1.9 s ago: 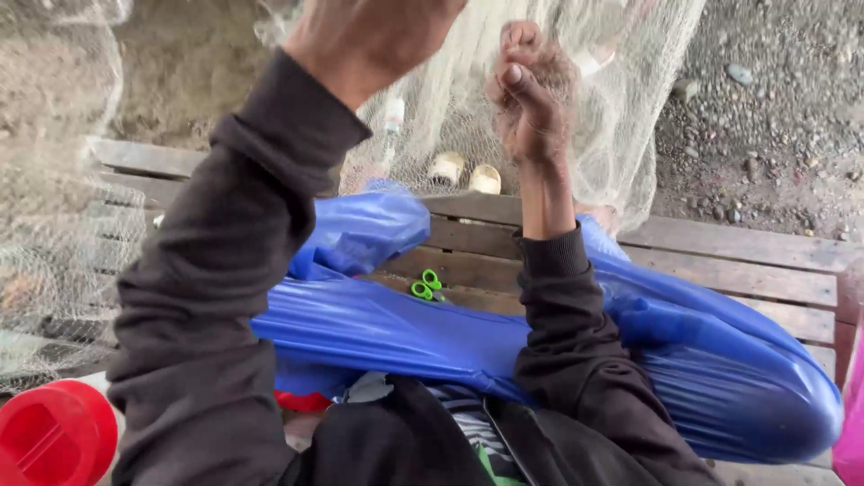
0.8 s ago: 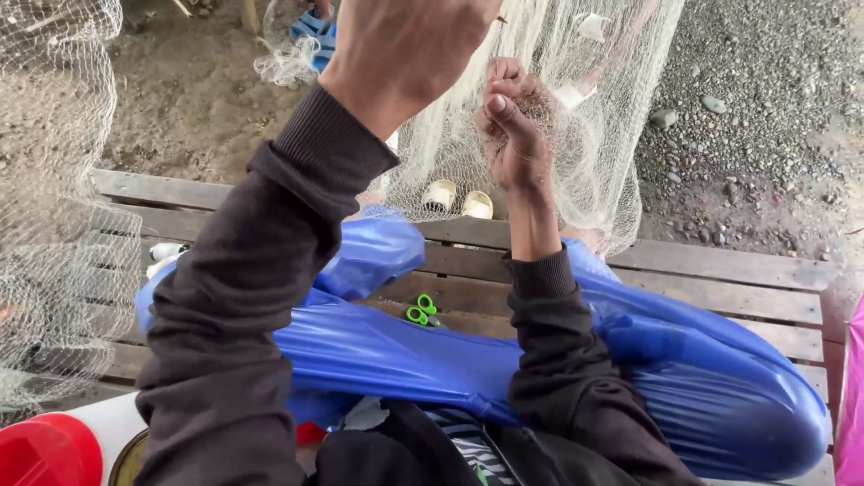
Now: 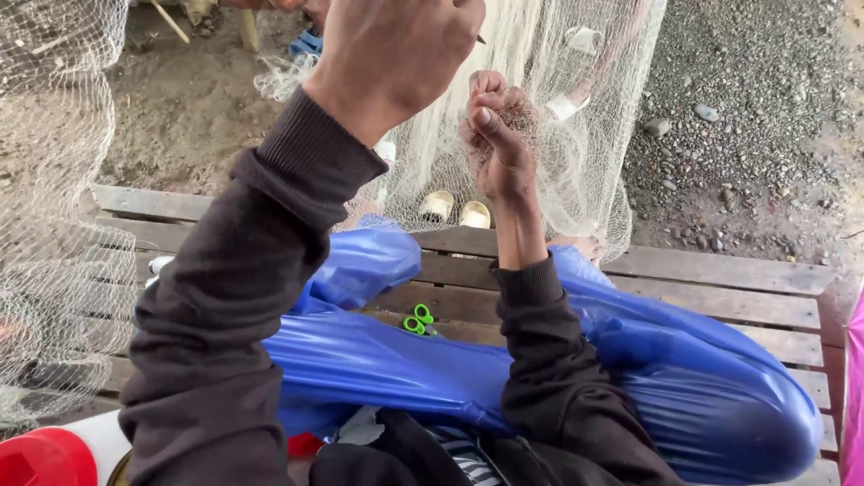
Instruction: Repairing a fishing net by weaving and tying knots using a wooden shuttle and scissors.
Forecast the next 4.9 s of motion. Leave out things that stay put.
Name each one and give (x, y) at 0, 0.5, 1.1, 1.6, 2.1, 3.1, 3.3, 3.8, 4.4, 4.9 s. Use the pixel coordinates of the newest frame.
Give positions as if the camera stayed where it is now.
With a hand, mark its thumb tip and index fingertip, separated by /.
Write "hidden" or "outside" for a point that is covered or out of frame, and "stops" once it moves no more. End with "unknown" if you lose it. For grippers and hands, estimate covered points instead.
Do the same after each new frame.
wooden netting shuttle: (478, 38) (480, 55) (370, 216) (485, 276) (489, 283) (428, 6) (436, 33) (484, 46) hidden hidden
white fishing net: (520, 124) (510, 123) (500, 119) (489, 122) (480, 124) (504, 119) (510, 120) (511, 120) (508, 118) (504, 119)
left hand: outside/(430, 50) (499, 72)/(503, 46) (412, 202)/(421, 171) (497, 266)/(523, 237) (502, 272)/(529, 247) (490, 29)/outside (469, 31)/(455, 48) (462, 33)/(454, 48) (527, 71)/(505, 89) (553, 291)/(569, 302)
right hand: (472, 112)/(482, 97) (471, 121)/(475, 127) (491, 109)/(492, 120) (534, 92)/(524, 85) (494, 102)/(496, 97) (508, 76)/(501, 82) (509, 76)/(500, 82) (501, 74)/(496, 81) (488, 101)/(480, 103) (498, 75)/(493, 83)

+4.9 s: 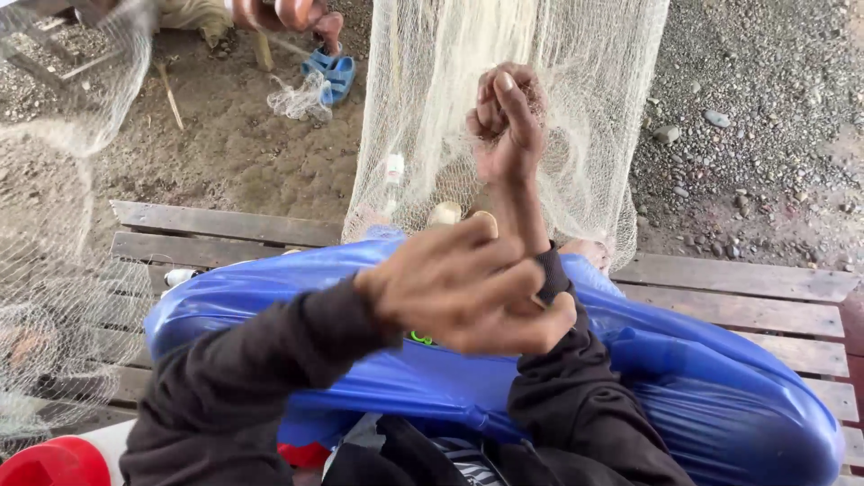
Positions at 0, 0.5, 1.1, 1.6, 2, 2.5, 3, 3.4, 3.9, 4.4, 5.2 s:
wooden netting shuttle: hidden (458, 283) (479, 293) (476, 291) (482, 294) (480, 285) (447, 165) (415, 53) (432, 49) (485, 75) (487, 103)
white fishing net: (506, 124) (493, 132) (493, 136) (492, 137) (494, 138) (501, 133) (507, 129) (508, 128) stops
left hand: (553, 291)/(570, 302) (494, 277)/(503, 243) (505, 288)/(528, 259) (512, 287)/(526, 258) (515, 291)/(531, 263) (495, 302)/(526, 267) unknown
right hand: (499, 81)/(494, 90) (505, 100)/(514, 108) (512, 106)/(509, 109) (512, 111)/(510, 111) (498, 120)/(503, 118) (513, 102)/(506, 105) (503, 93)/(494, 105) (502, 100)/(494, 111) (506, 95)/(494, 113) (494, 101)/(485, 109) (511, 99)/(504, 96)

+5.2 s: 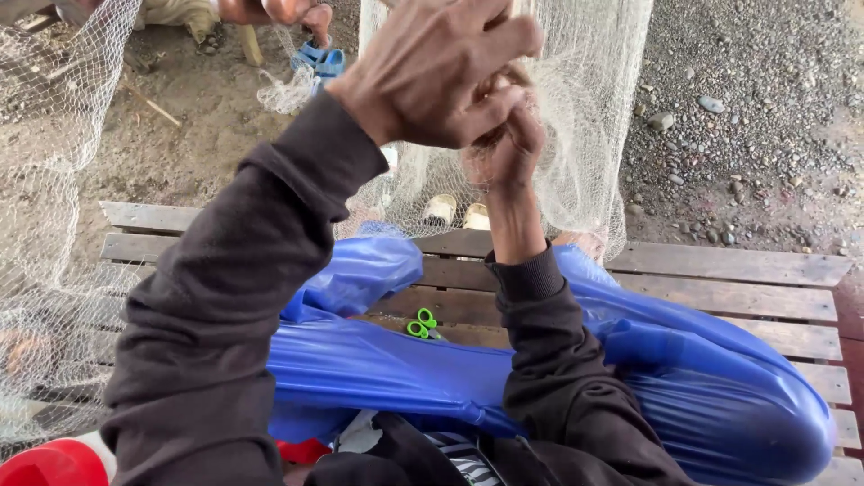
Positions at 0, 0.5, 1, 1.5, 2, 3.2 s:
wooden netting shuttle: (471, 96) (473, 120) (434, 197) (393, 285) (416, 283) (395, 246)
white fishing net: (502, 121) (491, 122) (487, 123) (483, 128) (470, 133) (485, 132)
left hand: (501, 87)/(510, 59) (486, 180)/(495, 166) (450, 254)/(474, 204) (430, 267)/(453, 238) (452, 282)/(469, 249) (433, 241)/(437, 201)
right hand: (498, 91)/(491, 89) (491, 93)/(485, 73) (486, 88)/(470, 84) (481, 88)/(480, 100) (480, 110)/(475, 112) (496, 82)/(495, 79)

